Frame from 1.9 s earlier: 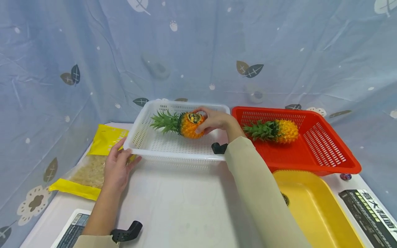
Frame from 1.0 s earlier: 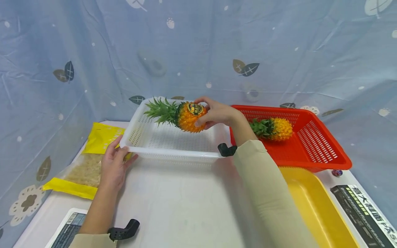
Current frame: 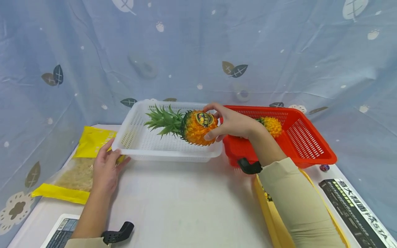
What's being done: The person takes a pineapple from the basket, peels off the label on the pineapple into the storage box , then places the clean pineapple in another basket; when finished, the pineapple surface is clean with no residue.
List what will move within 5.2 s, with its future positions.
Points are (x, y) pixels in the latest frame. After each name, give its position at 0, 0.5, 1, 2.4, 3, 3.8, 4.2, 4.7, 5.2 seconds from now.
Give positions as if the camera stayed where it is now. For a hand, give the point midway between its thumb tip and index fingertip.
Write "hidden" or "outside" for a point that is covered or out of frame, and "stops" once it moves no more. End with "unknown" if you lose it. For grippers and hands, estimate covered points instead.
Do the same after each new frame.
large orange pineapple: (189, 125) (191, 139) (192, 158) (196, 187) (196, 187) (198, 187) (197, 187) (199, 189) (199, 190)
round black and yellow label: (205, 119) (205, 119) (205, 119) (205, 119) (205, 119) (205, 119) (205, 119) (216, 188) (216, 190)
left hand: (115, 143) (115, 143) (115, 142) (114, 142) (143, 147) (197, 182) (203, 185) stops
right hand: (204, 124) (209, 138) (211, 156) (211, 186) (211, 185) (210, 186) (210, 185) (210, 180) (209, 182)

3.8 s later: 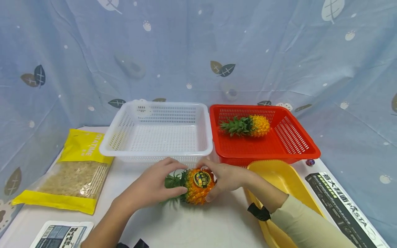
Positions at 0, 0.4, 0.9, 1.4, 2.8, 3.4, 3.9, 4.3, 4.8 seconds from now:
round black and yellow label: (202, 179) (202, 179) (201, 182) (200, 182) (204, 179) (217, 180) (233, 172) (249, 170) (271, 180)
left hand: (188, 180) (194, 184) stops
right hand: (201, 184) (201, 183) (201, 178) (200, 180) (204, 175) (216, 173) (233, 166) (251, 166) (273, 175)

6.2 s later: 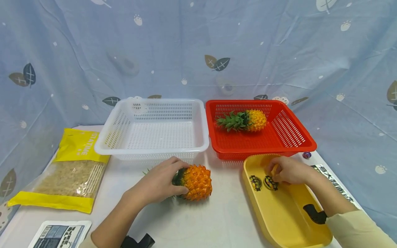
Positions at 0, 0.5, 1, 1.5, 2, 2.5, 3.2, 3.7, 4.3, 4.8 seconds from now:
large orange pineapple: (186, 183) (186, 183) (186, 183) (186, 183) (186, 182) (187, 181) (187, 182) (194, 176) (217, 153) (236, 137)
right hand: (271, 177) (259, 168) (232, 160) (207, 169) (197, 177) (195, 180) (199, 181) (210, 173) (236, 150) (252, 135)

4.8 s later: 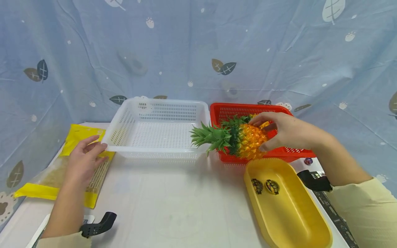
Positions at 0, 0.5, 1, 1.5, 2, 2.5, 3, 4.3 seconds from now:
large orange pineapple: (239, 140) (254, 126) (260, 127) (261, 131) (262, 139) (258, 140) (256, 141) (259, 142)
left hand: (102, 139) (106, 138) (105, 138) (105, 137) (105, 137) (105, 137) (106, 138) (110, 129)
right hand: (255, 138) (269, 123) (276, 123) (276, 128) (275, 135) (272, 138) (273, 140) (266, 138)

